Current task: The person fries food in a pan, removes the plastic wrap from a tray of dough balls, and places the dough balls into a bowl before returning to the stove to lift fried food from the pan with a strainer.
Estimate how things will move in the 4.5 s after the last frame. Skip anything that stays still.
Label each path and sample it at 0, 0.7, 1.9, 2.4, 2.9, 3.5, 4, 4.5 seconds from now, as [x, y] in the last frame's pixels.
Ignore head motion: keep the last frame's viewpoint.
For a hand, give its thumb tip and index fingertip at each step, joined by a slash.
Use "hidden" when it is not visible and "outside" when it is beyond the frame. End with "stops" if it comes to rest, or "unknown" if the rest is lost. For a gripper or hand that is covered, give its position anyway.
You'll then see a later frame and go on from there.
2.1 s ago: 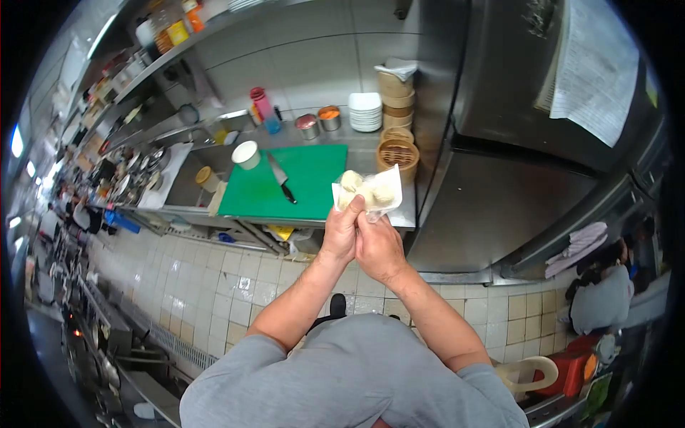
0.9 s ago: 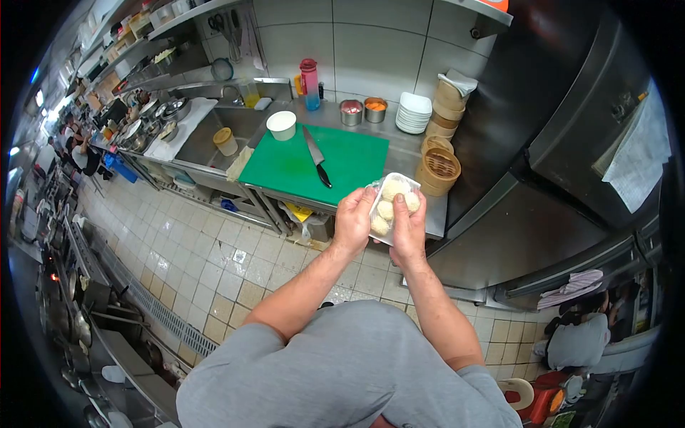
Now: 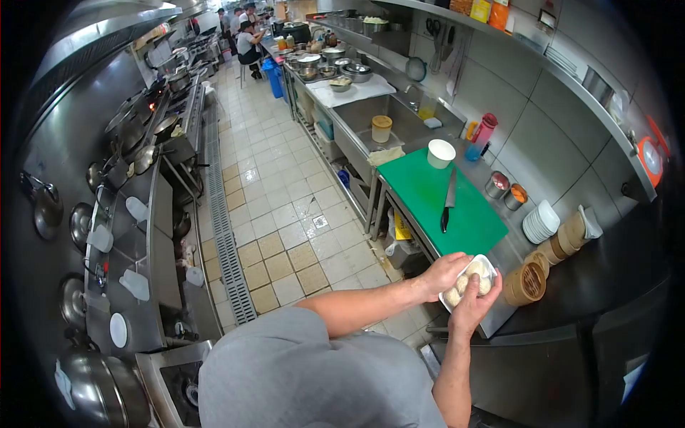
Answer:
plastic-wrapped white tray of dough balls: [469, 282] [486, 277] [497, 287] [499, 288] [498, 288] [505, 287] [493, 274] [494, 276]
left hand: [470, 257]/[476, 264] [467, 264]/[471, 260] [486, 273]/[494, 263] [484, 270]/[486, 267] [484, 282]/[492, 269] [485, 288]/[503, 275] [485, 255]/[490, 253] [486, 265]/[488, 259]
right hand: [478, 277]/[495, 270] [495, 269]/[505, 269] [510, 279]/[510, 275] [510, 280]/[515, 275] [510, 281]/[514, 277] [519, 279]/[515, 280] [510, 289]/[519, 282] [482, 283]/[511, 264]

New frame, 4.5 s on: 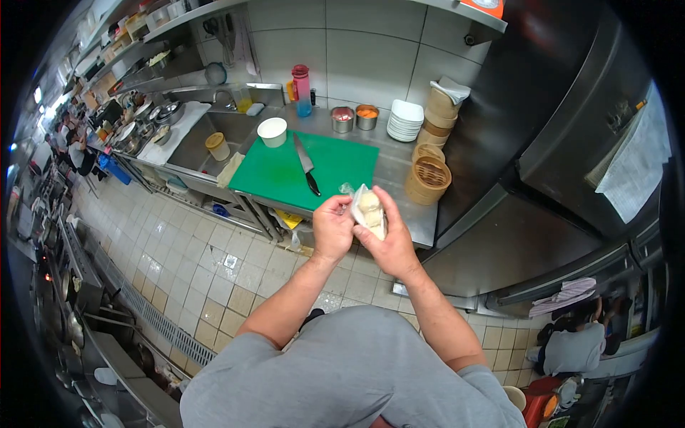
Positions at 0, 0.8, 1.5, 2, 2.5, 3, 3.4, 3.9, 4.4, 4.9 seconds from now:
plastic-wrapped white tray of dough balls: [369, 212] [398, 232] [381, 221] [372, 218] [417, 241] [594, 189] [597, 175] [601, 154] hidden hidden
upper freezer door: [594, 144] [594, 144] [594, 144] [628, 161] hidden [656, 276] [661, 260] [652, 254] hidden hidden
left hand: [356, 206]/[355, 199] [371, 226]/[382, 219] [362, 214]/[367, 210] [359, 204]/[377, 203] [409, 248]/[419, 223] [600, 198]/[596, 182] [589, 148]/[580, 135] [504, 215]/[515, 202] [216, 291]/[201, 273] [180, 295]/[175, 291]
right hand: [358, 229]/[376, 189] [416, 206]/[392, 196] [406, 234]/[378, 232] [567, 196]/[562, 186] [587, 393]/[592, 373] [591, 407]/[597, 397] [607, 397]/[613, 386] [599, 338]/[602, 334] [424, 249]/[418, 255] [259, 231]/[257, 225]

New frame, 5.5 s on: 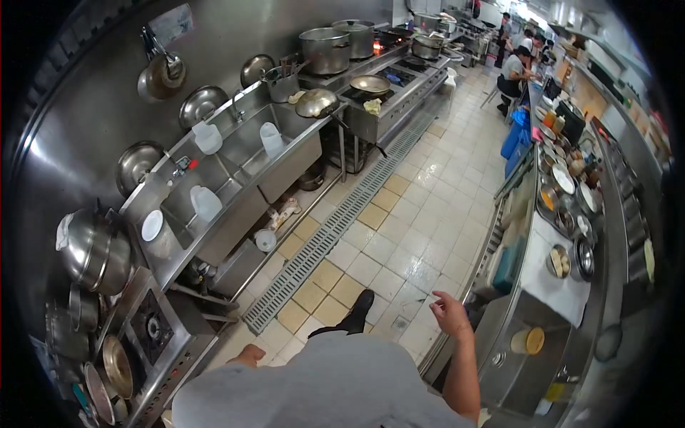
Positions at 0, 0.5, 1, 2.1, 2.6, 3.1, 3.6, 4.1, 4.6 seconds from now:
white foam tray: [558, 263] [558, 263] [558, 263] [573, 254] [581, 254] [535, 311] [472, 326] [383, 333] [390, 426]
batch of dough balls: [559, 261] [559, 261] [559, 261] [574, 246] [566, 250] [567, 256] [568, 250] [561, 263] [561, 263]
left hand: [262, 356]/[262, 353] [362, 197]/[362, 199] [392, 197]/[393, 197] [560, 244]/[564, 242] [560, 245]/[567, 242] [568, 255]/[569, 260] [559, 269]/[562, 274] [560, 260]/[564, 265] [573, 250]/[573, 250]
right hand: [432, 308]/[435, 295] [456, 325]/[450, 336] [498, 254]/[492, 257] [577, 251]/[579, 257] [587, 260]/[589, 265] [533, 323]/[536, 328] [463, 331]/[462, 340] [374, 328]/[373, 333] [388, 423]/[387, 424]

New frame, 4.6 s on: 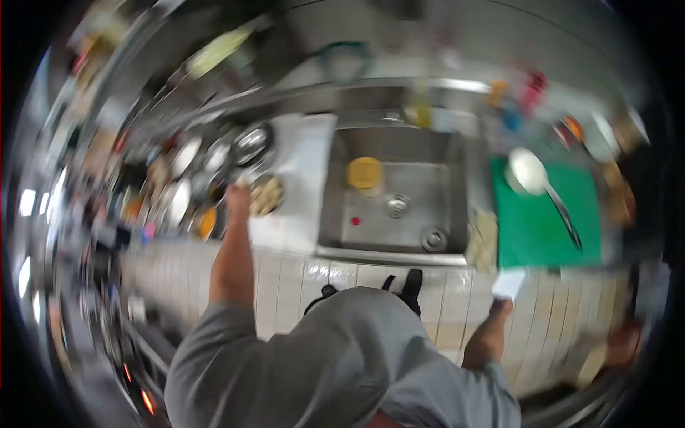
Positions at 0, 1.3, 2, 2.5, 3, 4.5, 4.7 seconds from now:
small steel bowl: [263, 195] [247, 216] [180, 300] [158, 303] [146, 315] [123, 332] [124, 334]
batch of dough balls: [264, 195] [244, 218] [176, 305] [155, 304] [143, 320] [124, 337] [125, 339]
left hand: [244, 185]/[244, 183] [239, 235]/[238, 233] [178, 312]/[179, 314] [157, 314]/[157, 313] [146, 325]/[146, 326] [120, 337]/[120, 337] [120, 338]/[121, 339]
right hand: [506, 292]/[507, 287] [283, 249]/[280, 237] [174, 303]/[163, 298] [145, 296]/[143, 299] [133, 316]/[131, 316] [117, 334]/[114, 339] [117, 336]/[115, 341]

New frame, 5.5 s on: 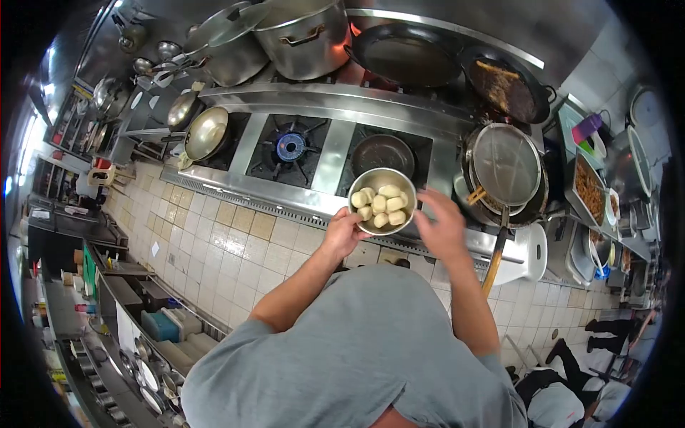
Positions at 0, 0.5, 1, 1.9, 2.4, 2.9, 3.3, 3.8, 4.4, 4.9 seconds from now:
small steel bowl: [382, 201] [317, 185] stops
batch of dough balls: [380, 204] [316, 187] stops
mesh strainer with wooden handle: [505, 165] [510, 165] [547, 84] [541, 94] [507, 84] [523, 91] [536, 84] [547, 84] [531, 89] [525, 92]
fried spring rolls: [499, 77] [499, 77] [499, 77] [499, 77] [493, 72] [514, 82] [529, 88] [527, 81] [527, 81] [522, 90]
left hand: [361, 213]/[360, 210] [307, 201]/[308, 196] [268, 215]/[277, 218] [272, 250]/[272, 253] [282, 274]/[280, 279] [278, 275]/[276, 280] [282, 260]/[280, 262] [281, 277]/[279, 281] [281, 268]/[279, 270] [281, 264]/[278, 267]
right hand: [422, 215]/[427, 199] [489, 272]/[480, 267] [537, 175]/[537, 174] [530, 149]/[530, 152] [510, 128]/[506, 132] [533, 150]/[529, 151] [542, 137]/[541, 145] [543, 143]/[542, 149] [534, 148]/[532, 155] [518, 137]/[515, 142]

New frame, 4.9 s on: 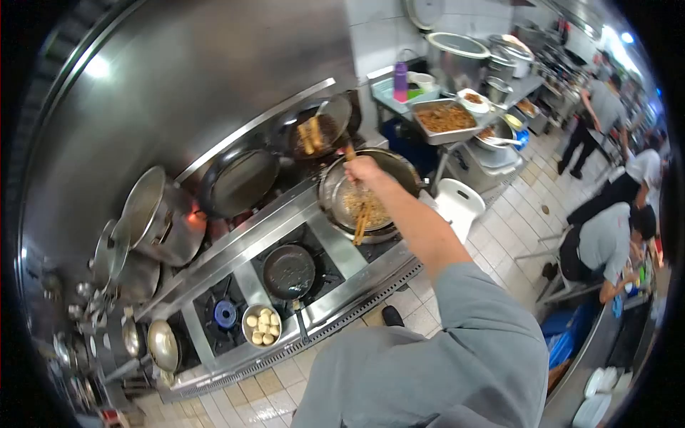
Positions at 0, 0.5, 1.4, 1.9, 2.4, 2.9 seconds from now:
mesh strainer with wooden handle: [331, 119] [326, 124] [309, 118] [302, 118] [366, 151] [354, 195]
fried spring rolls: [310, 135] [296, 138] [291, 142] [301, 139] stops
left hand: [297, 396]/[299, 399] [305, 404]/[308, 408] [300, 401]/[302, 403] [299, 400]/[300, 402] [300, 400]/[296, 400] [285, 371]/[283, 375]
right hand: [344, 164]/[346, 168] [351, 163]/[352, 169] [328, 164]/[330, 166] [332, 168]/[334, 162] [418, 239]/[412, 238] [436, 255]/[431, 256]

